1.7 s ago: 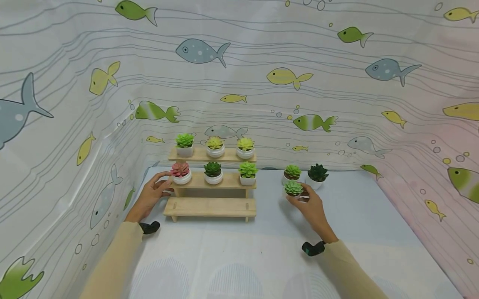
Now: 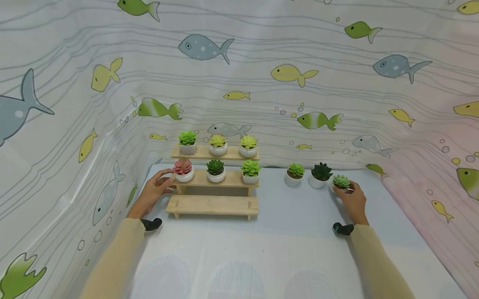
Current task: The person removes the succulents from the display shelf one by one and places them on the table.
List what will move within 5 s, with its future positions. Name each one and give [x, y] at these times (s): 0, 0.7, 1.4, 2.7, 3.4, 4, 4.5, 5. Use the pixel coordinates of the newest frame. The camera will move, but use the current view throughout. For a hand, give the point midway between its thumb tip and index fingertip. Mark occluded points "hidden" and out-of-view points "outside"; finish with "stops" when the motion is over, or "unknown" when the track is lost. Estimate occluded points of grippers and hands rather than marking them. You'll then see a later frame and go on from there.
right hand: [340, 185] [346, 182] [347, 182] [335, 176] [293, 174] [264, 175] [252, 174] [248, 171]

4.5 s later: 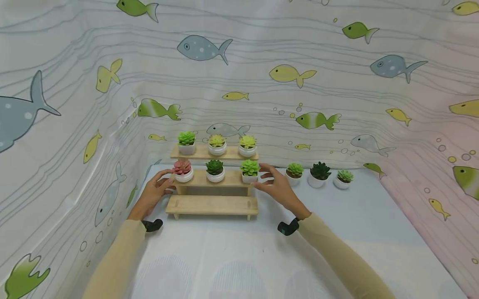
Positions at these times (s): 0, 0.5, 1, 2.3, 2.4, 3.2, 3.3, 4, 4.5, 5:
bright green succulent in square white pot: [250, 171] [250, 171] [250, 172] [266, 175] [268, 175] [278, 180] [280, 181] [290, 187] [296, 192] [297, 194]
right hand: [251, 173] [247, 171] [247, 172] [263, 175] [265, 176] [277, 180] [278, 182] [287, 188] [293, 192] [295, 194]

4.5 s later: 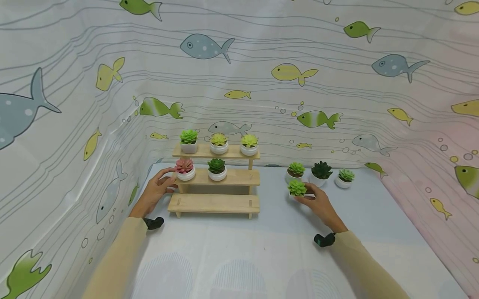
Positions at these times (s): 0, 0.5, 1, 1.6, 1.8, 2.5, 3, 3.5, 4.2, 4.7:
right hand: [295, 191] [296, 193] [297, 194] [297, 195] [297, 193] [293, 180] [279, 174] [261, 173] [237, 172] [224, 171]

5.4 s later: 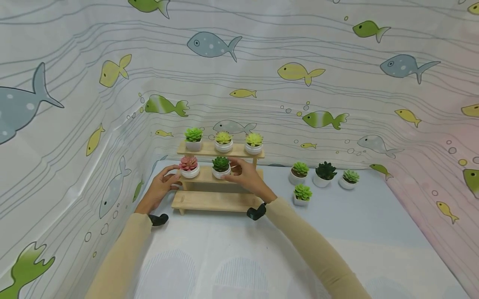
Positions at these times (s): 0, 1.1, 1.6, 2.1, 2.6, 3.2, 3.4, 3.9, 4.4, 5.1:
dark green succulent in ribbed white pot: [221, 168] [221, 168] [224, 167] [231, 167] [239, 167] [253, 170] [257, 170] [267, 172] [277, 176] [297, 181]
right hand: [219, 167] [217, 167] [219, 166] [226, 167] [235, 167] [248, 169] [252, 169] [264, 172] [274, 176] [294, 181]

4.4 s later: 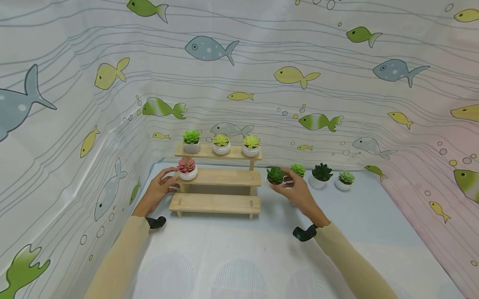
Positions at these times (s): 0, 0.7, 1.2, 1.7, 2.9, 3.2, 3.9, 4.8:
dark green succulent in ribbed white pot: [275, 177] [293, 182] [309, 186] [320, 191] [327, 198] stops
right hand: [271, 177] [291, 182] [306, 185] [318, 190] [326, 198] [326, 198] [326, 184] [295, 170]

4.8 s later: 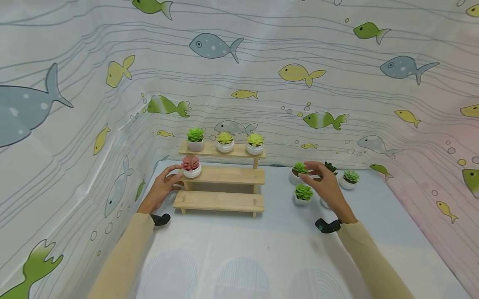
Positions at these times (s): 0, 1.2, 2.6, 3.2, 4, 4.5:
right hand: [299, 169] [243, 170] [200, 171] [189, 169] stops

